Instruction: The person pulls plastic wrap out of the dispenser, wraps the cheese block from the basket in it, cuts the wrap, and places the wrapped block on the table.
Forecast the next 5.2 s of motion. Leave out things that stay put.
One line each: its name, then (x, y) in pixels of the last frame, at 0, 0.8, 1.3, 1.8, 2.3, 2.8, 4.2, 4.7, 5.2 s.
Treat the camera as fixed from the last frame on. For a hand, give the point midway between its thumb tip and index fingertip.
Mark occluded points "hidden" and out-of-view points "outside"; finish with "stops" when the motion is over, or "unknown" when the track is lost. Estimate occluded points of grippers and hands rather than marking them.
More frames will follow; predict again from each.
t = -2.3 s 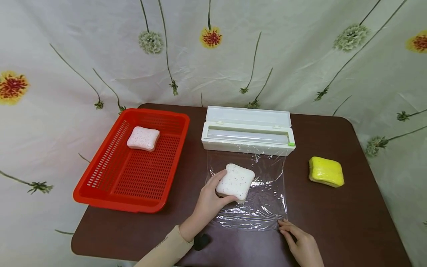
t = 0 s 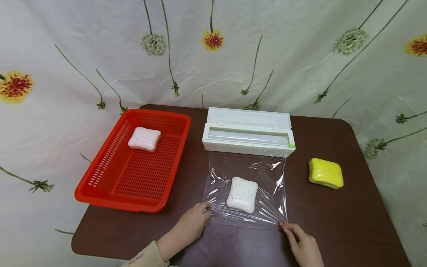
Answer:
white speckled cheese block: (242, 195) (242, 195) (242, 195) (242, 195) (242, 195) (242, 195) (242, 195) (244, 187) (244, 172)
clear plastic wrap sheet: (246, 191) (248, 187) (246, 184) (246, 184) (246, 185) (246, 185) (246, 183) (246, 179) (247, 171)
left hand: (199, 219) (204, 199) (205, 194) (205, 198) (206, 199) (204, 196) (206, 201) (206, 187) (207, 164)
right hand: (275, 228) (280, 218) (279, 206) (273, 205) (273, 207) (277, 205) (273, 212) (277, 201) (277, 180)

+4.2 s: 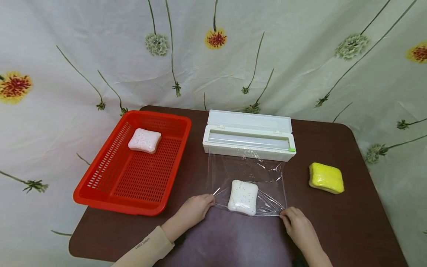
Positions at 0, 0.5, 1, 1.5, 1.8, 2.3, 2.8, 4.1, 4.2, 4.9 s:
white speckled cheese block: (243, 197) (244, 190) (244, 176) (246, 165) (246, 163) (248, 160) stops
clear plastic wrap sheet: (246, 187) (246, 182) (247, 174) (250, 167) (250, 165) stops
left hand: (205, 204) (206, 190) (207, 167) (211, 154) (210, 150) (208, 149) (206, 148) (214, 139) (219, 136) (278, 147)
right hand: (273, 216) (277, 205) (277, 184) (277, 168) (277, 160) (277, 155) (282, 153) (272, 148) stops

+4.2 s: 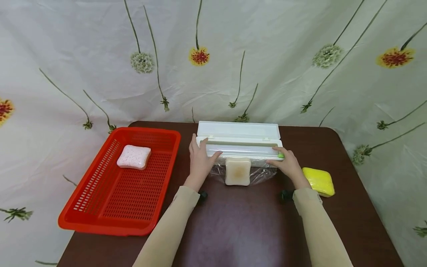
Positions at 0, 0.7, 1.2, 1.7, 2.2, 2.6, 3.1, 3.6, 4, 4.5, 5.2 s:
green sliding cutter: (281, 156) (281, 156) (282, 156) (280, 156) (270, 155) (262, 155) (226, 153) (197, 151) stops
left hand: (209, 146) (267, 153) (272, 154) (269, 154) (259, 156) (249, 153) (217, 152) (188, 151) (188, 150) (192, 159) (202, 162)
right hand: (262, 154) (263, 155) (266, 155) (265, 156) (263, 155) (263, 155) (263, 155) (263, 156) (263, 156) (264, 155) (265, 165)

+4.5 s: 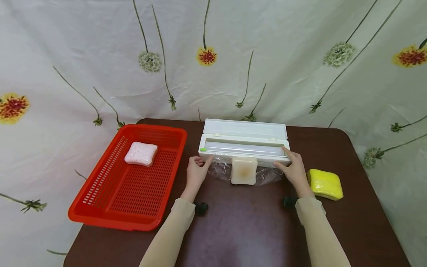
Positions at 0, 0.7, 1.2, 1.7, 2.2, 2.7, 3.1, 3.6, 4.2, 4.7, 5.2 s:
white speckled cheese block: (244, 171) (244, 171) (244, 171) (244, 171) (244, 170) (244, 176) (243, 193) stops
clear plastic wrap sheet: (245, 171) (246, 171) (247, 172) (245, 172) (246, 172) (247, 178) (246, 195) stops
left hand: (197, 157) (208, 161) (207, 167) (210, 168) (209, 168) (210, 173) (208, 191) (207, 194) (212, 193) (214, 190) (217, 190)
right hand: (270, 155) (271, 165) (271, 171) (266, 172) (267, 172) (273, 176) (274, 191) (271, 196) (267, 199) (262, 193) (258, 189)

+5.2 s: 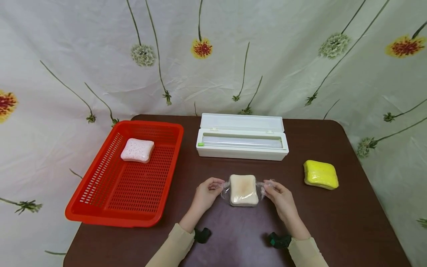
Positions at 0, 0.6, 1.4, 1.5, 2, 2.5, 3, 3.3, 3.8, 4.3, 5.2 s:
left hand: (215, 185) (220, 184) (223, 183) (225, 182) (232, 190) (234, 197) (227, 189) (217, 184) (221, 190) (230, 189) (231, 184)
right hand: (256, 183) (245, 187) (237, 192) (237, 191) (234, 192) (242, 191) (239, 191) (234, 194) (247, 190) (245, 187) (245, 179)

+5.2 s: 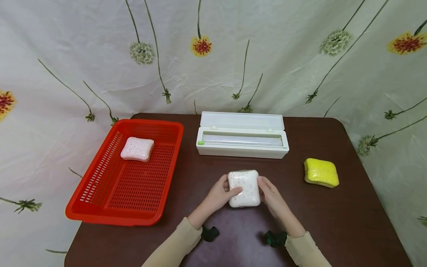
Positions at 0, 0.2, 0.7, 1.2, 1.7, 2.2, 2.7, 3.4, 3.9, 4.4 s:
white speckled cheese block: (244, 188) (241, 186) (244, 188) (250, 187) (293, 189) (322, 202) (325, 198) (326, 190) stops
clear plastic wrap sheet: (244, 188) (241, 186) (244, 188) (250, 187) (293, 189) (322, 202) (325, 198) (326, 190) stops
left hand: (231, 183) (228, 180) (230, 181) (228, 177) (215, 169) (209, 166) (211, 168) (211, 168) (210, 164) (216, 163)
right hand: (245, 177) (245, 176) (240, 186) (247, 184) (291, 188) (321, 201) (324, 199) (325, 195) (322, 192) (264, 178)

